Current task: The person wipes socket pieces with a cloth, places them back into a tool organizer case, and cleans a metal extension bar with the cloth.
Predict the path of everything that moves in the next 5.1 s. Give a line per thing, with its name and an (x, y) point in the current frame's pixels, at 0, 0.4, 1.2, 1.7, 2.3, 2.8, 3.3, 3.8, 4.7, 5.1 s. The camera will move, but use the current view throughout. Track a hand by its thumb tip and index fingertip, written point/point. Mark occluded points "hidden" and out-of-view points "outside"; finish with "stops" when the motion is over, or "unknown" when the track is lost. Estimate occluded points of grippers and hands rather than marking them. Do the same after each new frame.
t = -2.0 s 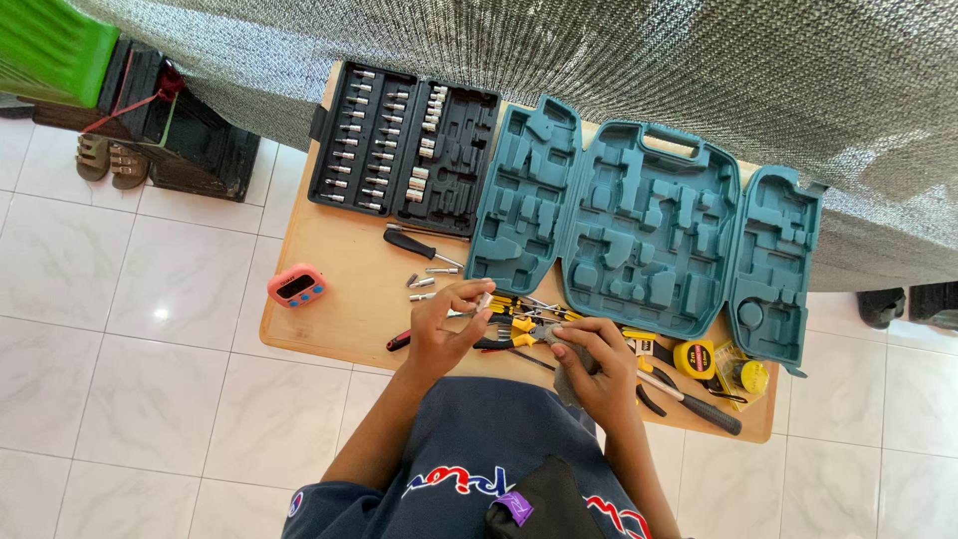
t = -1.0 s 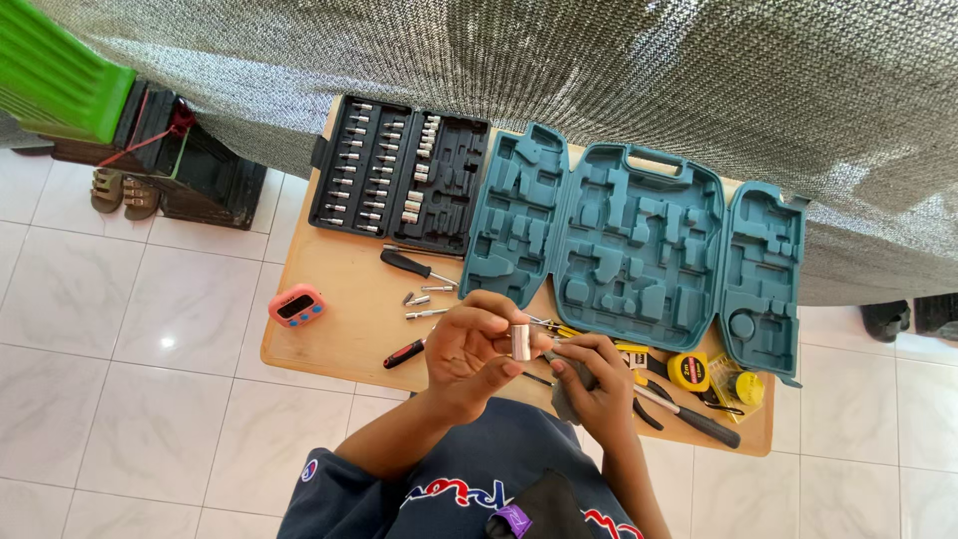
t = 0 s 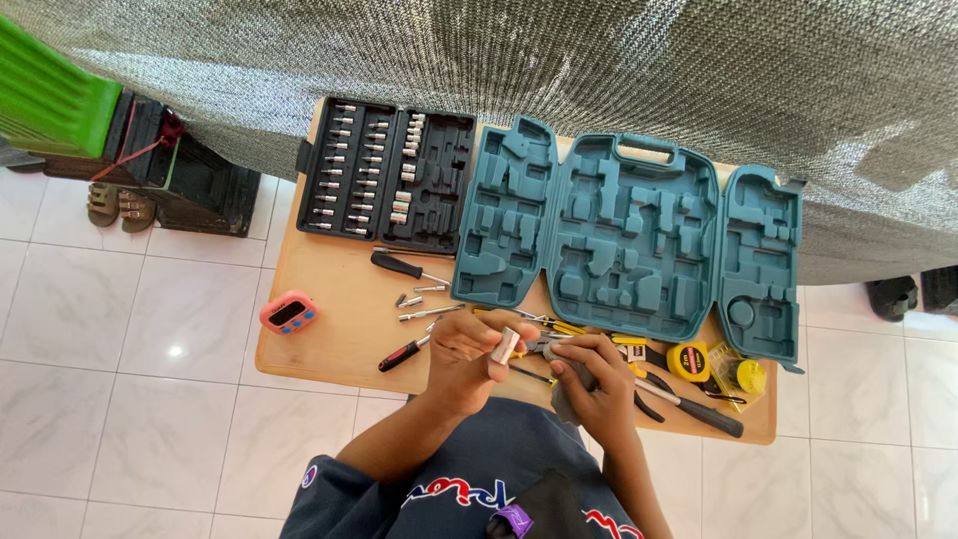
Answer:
silver metal socket: (504, 346) (506, 341) (548, 351) (549, 357) (554, 362) (551, 351) (554, 358) (561, 352) (607, 357) (608, 360)
grey cloth: (569, 392) (574, 392) (574, 397) (574, 398) (578, 394) (583, 399) (578, 409) (595, 412) (629, 406) (629, 408)
left hand: (500, 369)/(496, 336) (493, 367)/(493, 336) (550, 368)/(547, 327) (552, 373)/(547, 347) (559, 380)/(551, 350) (558, 373)/(547, 339) (563, 382)/(542, 351) (566, 376)/(556, 341) (601, 371)/(605, 342) (606, 373)/(608, 345)
right hand: (553, 363)/(558, 346) (560, 365)/(565, 347) (581, 387)/(586, 360) (566, 383)/(572, 364) (571, 377)/(575, 359) (590, 372)/(593, 358) (575, 387)/(577, 368) (586, 390)/(590, 372) (631, 392)/(638, 370) (621, 392)/(630, 372)

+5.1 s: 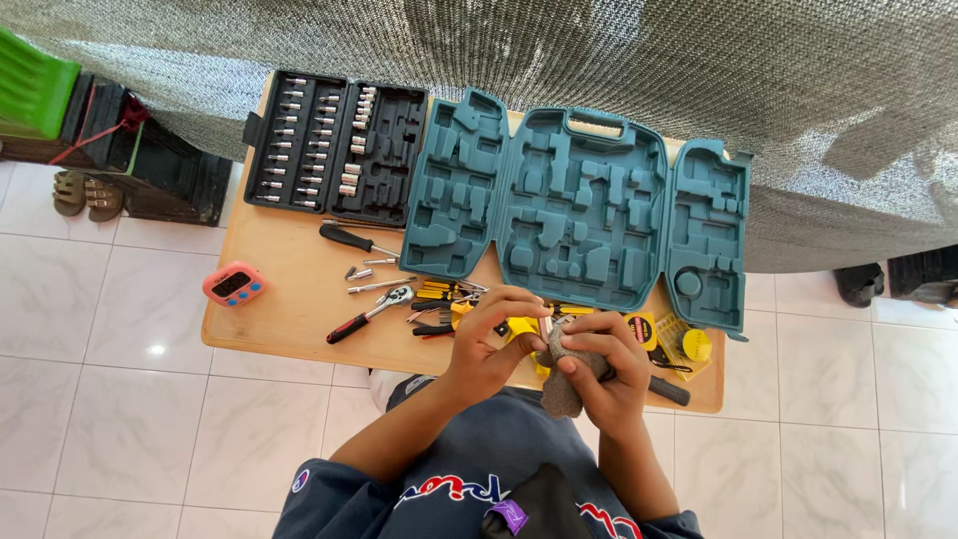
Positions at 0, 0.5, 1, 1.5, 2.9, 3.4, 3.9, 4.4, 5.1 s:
silver metal socket: (545, 328) (541, 328) (552, 322) (554, 324) (502, 326) (494, 328) (501, 329) (496, 329) (478, 319)
grey cloth: (566, 374) (565, 374) (578, 365) (575, 363) (520, 380) (528, 371) (523, 367) (515, 370) (508, 378)
left hand: (544, 342)/(543, 312) (548, 343)/(524, 321) (551, 335)/(549, 307) (546, 328)/(561, 303) (500, 338)/(506, 307) (494, 341)/(494, 309) (500, 344)/(501, 312) (487, 339)/(493, 310) (474, 326)/(477, 303)
right hand: (558, 359)/(567, 339) (559, 351)/(562, 333) (569, 345)/(574, 328) (568, 341)/(576, 326) (516, 356)/(523, 339) (530, 338)/(538, 324) (523, 334)/(526, 319) (514, 337)/(516, 323) (493, 355)/(496, 339)

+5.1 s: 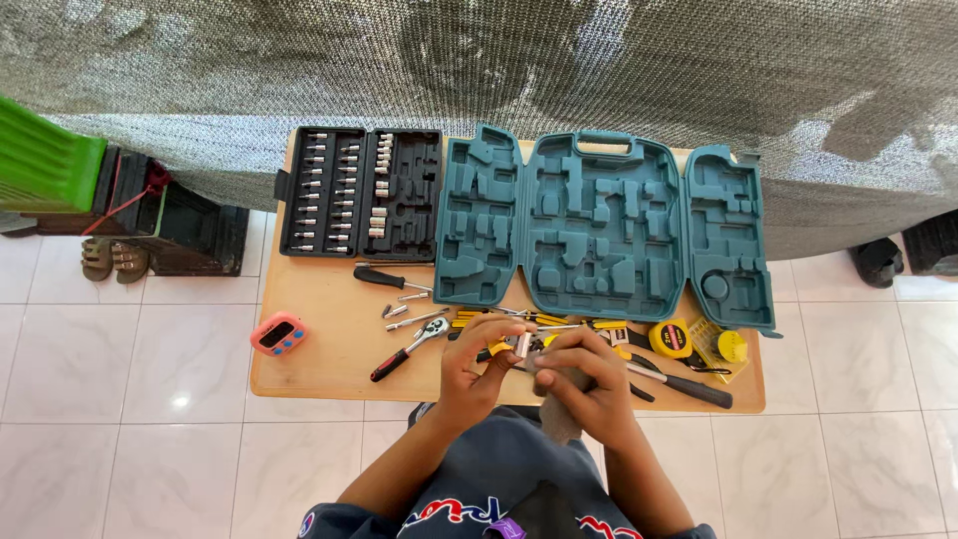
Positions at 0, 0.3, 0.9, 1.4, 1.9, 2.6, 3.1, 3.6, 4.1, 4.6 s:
silver metal socket: (522, 344) (548, 334) (577, 318) (595, 332) (592, 332) (585, 321) (563, 323) (561, 327) (562, 316) (566, 318)
grey cloth: (558, 398) (573, 385) (601, 369) (597, 363) (606, 363) (606, 359) (616, 360) (619, 353) (616, 346) (602, 358)
left hand: (519, 351)/(520, 329) (541, 342)/(547, 318) (572, 328)/(573, 306) (590, 345)/(591, 325) (594, 339)/(589, 318) (582, 332)/(575, 301) (569, 332)/(561, 311) (565, 335)/(553, 323) (562, 334)/(548, 307) (559, 328)/(548, 303)
right hand: (540, 377)/(541, 362) (556, 364)/(560, 347) (596, 344)/(595, 330) (591, 346)/(603, 320) (598, 347)/(602, 330) (597, 341)/(595, 321) (608, 338)/(610, 320) (603, 335)/(601, 318) (609, 327)/(611, 310) (583, 343)/(581, 322)

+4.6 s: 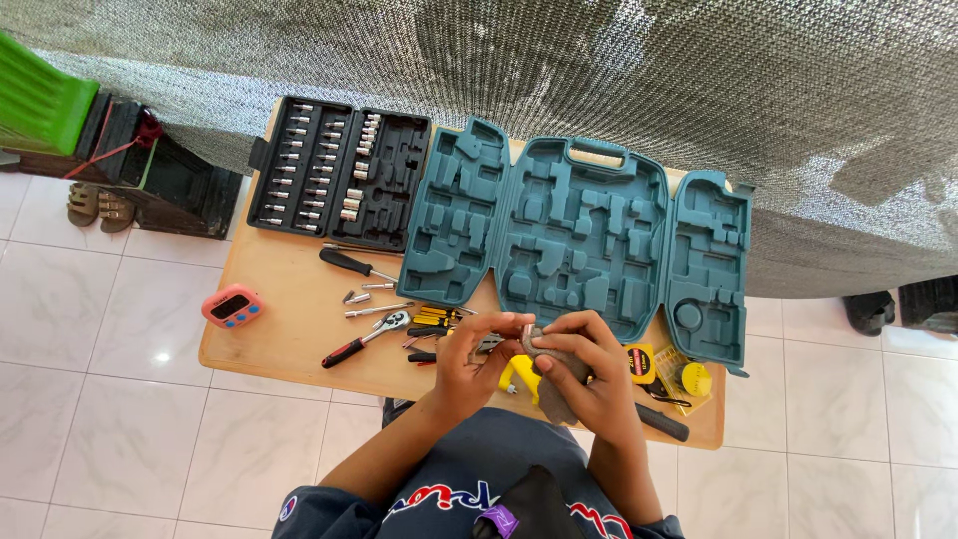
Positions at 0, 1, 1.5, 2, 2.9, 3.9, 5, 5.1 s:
grey cloth: (557, 380) (558, 394) (557, 405) (557, 383) (568, 385) (550, 375) (558, 387) (558, 374)
left hand: (519, 343)/(510, 316) (517, 349)/(509, 323) (519, 347)/(511, 320) (528, 357)/(521, 332) (524, 352)/(519, 330) (522, 345)/(517, 325) (522, 336)/(532, 325) (531, 342)/(536, 332)
right hand: (540, 362)/(540, 340) (542, 376)/(542, 359) (532, 389)/(531, 372) (543, 363)/(551, 344) (558, 367)/(562, 343) (541, 357)/(545, 336) (548, 367)/(551, 345) (555, 350)/(561, 327)

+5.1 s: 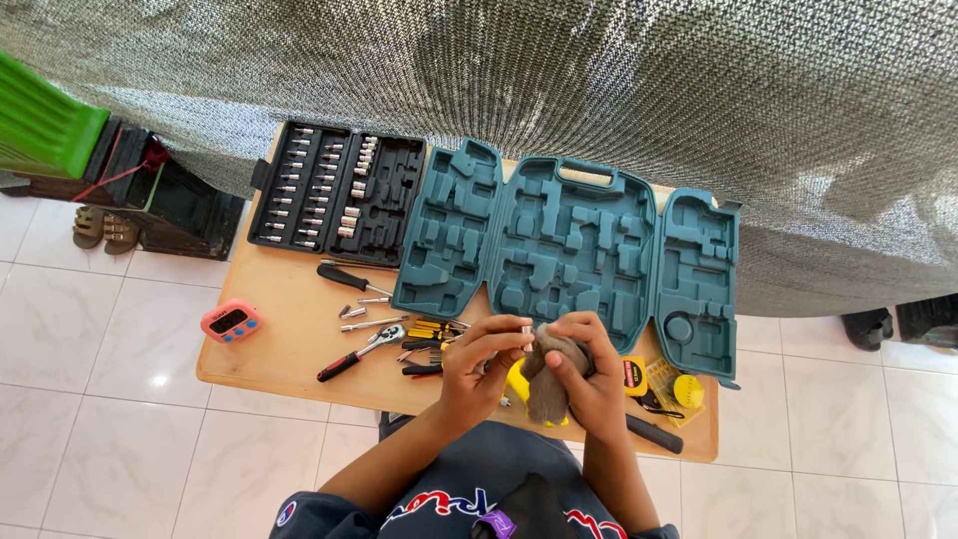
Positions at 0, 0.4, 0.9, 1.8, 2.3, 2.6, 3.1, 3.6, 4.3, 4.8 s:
silver metal socket: (527, 337) (530, 338) (527, 341) (511, 325) (524, 343) (518, 344) (530, 348) (516, 352) (518, 339) (501, 326)
left hand: (522, 347)/(527, 337) (529, 354)/(529, 338) (526, 355)/(524, 344) (506, 344)/(508, 315) (519, 350)/(511, 326) (514, 354)/(502, 330) (531, 361)/(522, 338) (526, 364)/(517, 335) (523, 360)/(510, 335) (500, 330)/(506, 315)
right hand: (547, 355)/(552, 332) (540, 351)/(545, 330) (541, 353)/(540, 335) (548, 358)/(545, 341) (535, 357)/(537, 336) (548, 356)/(546, 340) (537, 359)/(544, 342) (534, 364)/(538, 347) (533, 357)/(530, 342) (549, 348)/(547, 334)

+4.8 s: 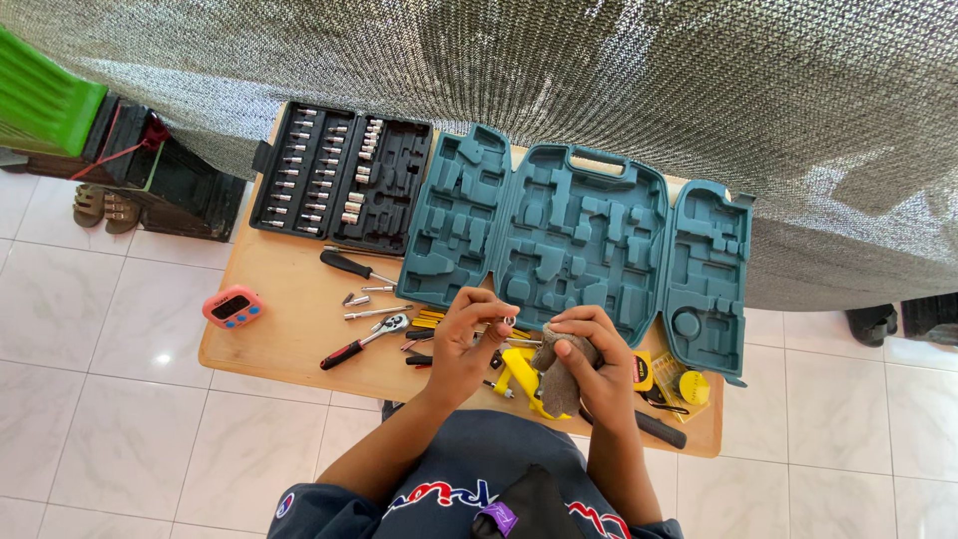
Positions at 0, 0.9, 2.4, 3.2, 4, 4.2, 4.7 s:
silver metal socket: (509, 320) (518, 330) (512, 327) (496, 334) (415, 262) (385, 225) (375, 159)
grey cloth: (560, 373) (548, 368) (559, 375) (556, 377) (562, 366) (561, 355) (555, 329)
left hand: (508, 324)/(513, 310) (513, 339)/(496, 299) (510, 342)/(505, 306) (492, 340)/(496, 318) (422, 273)/(406, 257) (394, 234)/(376, 222) (380, 167)/(369, 160)
right hand: (557, 344)/(555, 330) (534, 344)/(537, 327) (550, 348)/(549, 333) (548, 350)/(547, 335) (552, 337)/(550, 327) (547, 327)/(545, 317) (537, 306)/(536, 295)

